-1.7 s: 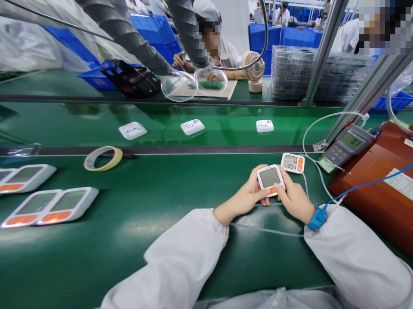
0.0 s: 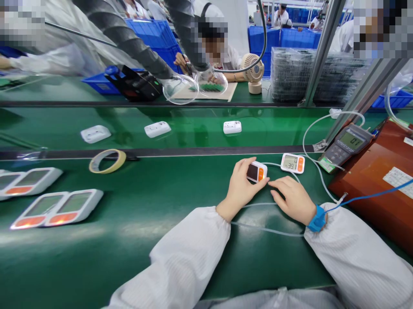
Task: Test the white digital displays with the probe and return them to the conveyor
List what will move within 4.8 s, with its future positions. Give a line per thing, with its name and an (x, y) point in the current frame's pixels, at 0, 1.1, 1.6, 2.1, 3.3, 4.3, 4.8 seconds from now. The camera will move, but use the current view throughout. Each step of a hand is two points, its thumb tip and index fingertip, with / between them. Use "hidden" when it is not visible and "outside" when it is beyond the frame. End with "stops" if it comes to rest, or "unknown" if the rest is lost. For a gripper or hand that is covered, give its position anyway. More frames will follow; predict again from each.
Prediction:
white digital display with orange buttons: (74, 207) (74, 207) (85, 207) hidden (268, 194) stops
clear branched probe tubing: (277, 232) (277, 232) (272, 218) (277, 216) (284, 217) stops
left hand: (266, 178)/(256, 160) (229, 169)/(223, 157) (143, 187)/(129, 186) unknown
right hand: (273, 191)/(267, 186) (263, 213)/(261, 212) (268, 200)/(256, 193) (282, 195)/(262, 185) (273, 193)/(271, 197) (274, 193)/(272, 200) (274, 194)/(272, 201)

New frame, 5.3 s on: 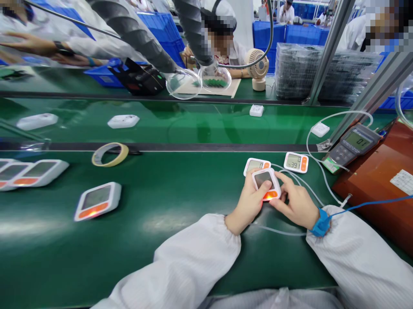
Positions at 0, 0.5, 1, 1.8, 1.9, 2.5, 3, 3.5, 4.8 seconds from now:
white digital display with orange buttons: (267, 184) (275, 180) (275, 181) (275, 181) (275, 181) (275, 181) (275, 181) (275, 181) (278, 189)
left hand: (269, 179)/(265, 171) (280, 193)/(269, 162) (282, 192)/(270, 162) stops
right hand: (274, 194)/(275, 173) (279, 187)/(279, 167) (283, 183)/(279, 166) (283, 182)/(279, 167) (282, 182)/(279, 167) (282, 182)/(279, 167) (282, 182)/(279, 167) (282, 182)/(279, 167) (257, 242)/(246, 237)

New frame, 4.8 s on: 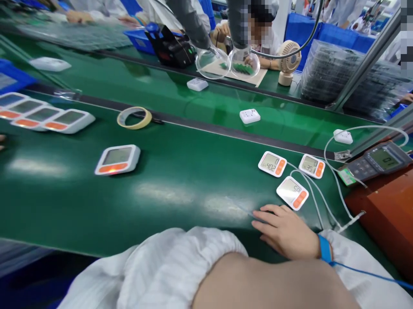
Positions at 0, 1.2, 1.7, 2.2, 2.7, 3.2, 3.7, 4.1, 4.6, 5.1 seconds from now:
white digital display with orange buttons: (117, 160) (117, 160) (117, 160) (208, 170) (278, 203) (278, 205) (278, 205) (278, 204) (278, 205) (279, 208)
clear branched probe tubing: (316, 215) (283, 219) (287, 218) (291, 217) (303, 215) (303, 213) (301, 214) (302, 214) (300, 223) (301, 228)
right hand: (261, 235)/(250, 228) (268, 223)/(261, 218) (278, 215)/(271, 210) (286, 212)/(270, 209) (287, 205)/(283, 207) (289, 204)/(286, 206) (289, 205)/(286, 206) stops

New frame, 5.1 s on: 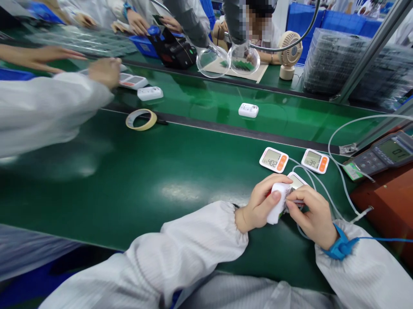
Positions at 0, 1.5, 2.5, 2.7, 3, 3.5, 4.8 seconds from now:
white digital display with orange buttons: (278, 203) (281, 191) (291, 184) stops
clear branched probe tubing: (303, 223) (311, 216) (305, 238) stops
left hand: (280, 193)/(293, 184) (287, 196)/(286, 166) (289, 198)/(286, 163) (290, 199)/(288, 165) (290, 199)/(286, 167) stops
right hand: (289, 201)/(288, 204) (277, 207)/(286, 177) (295, 192)/(298, 169) stops

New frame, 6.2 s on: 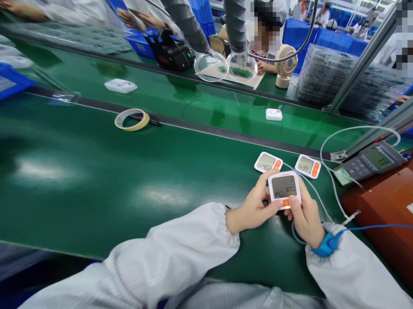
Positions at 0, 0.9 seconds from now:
white digital display with orange buttons: (285, 190) (260, 229)
left hand: (283, 203)/(279, 172) (246, 141)/(250, 145)
right hand: (290, 196)/(289, 175) (264, 234)/(262, 209)

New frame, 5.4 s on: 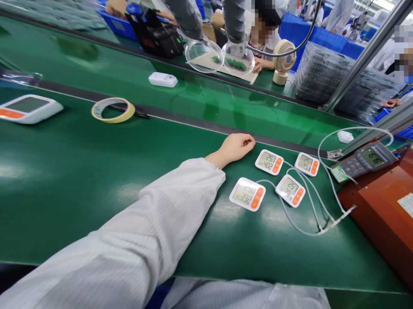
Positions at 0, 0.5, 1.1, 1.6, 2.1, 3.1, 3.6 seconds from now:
white digital display with orange buttons: (269, 162) (269, 162) (269, 165) (265, 166) (266, 160) (262, 149) (262, 149)
white digital display with orange buttons: (307, 164) (307, 164) (307, 164) (307, 164) (307, 164) (291, 161) (275, 164)
left hand: (253, 144)/(254, 146) (259, 147)/(258, 149) (266, 162)/(264, 156) (266, 168)/(266, 156) (270, 170)/(269, 145) (277, 172)/(281, 153) (274, 176)/(278, 160)

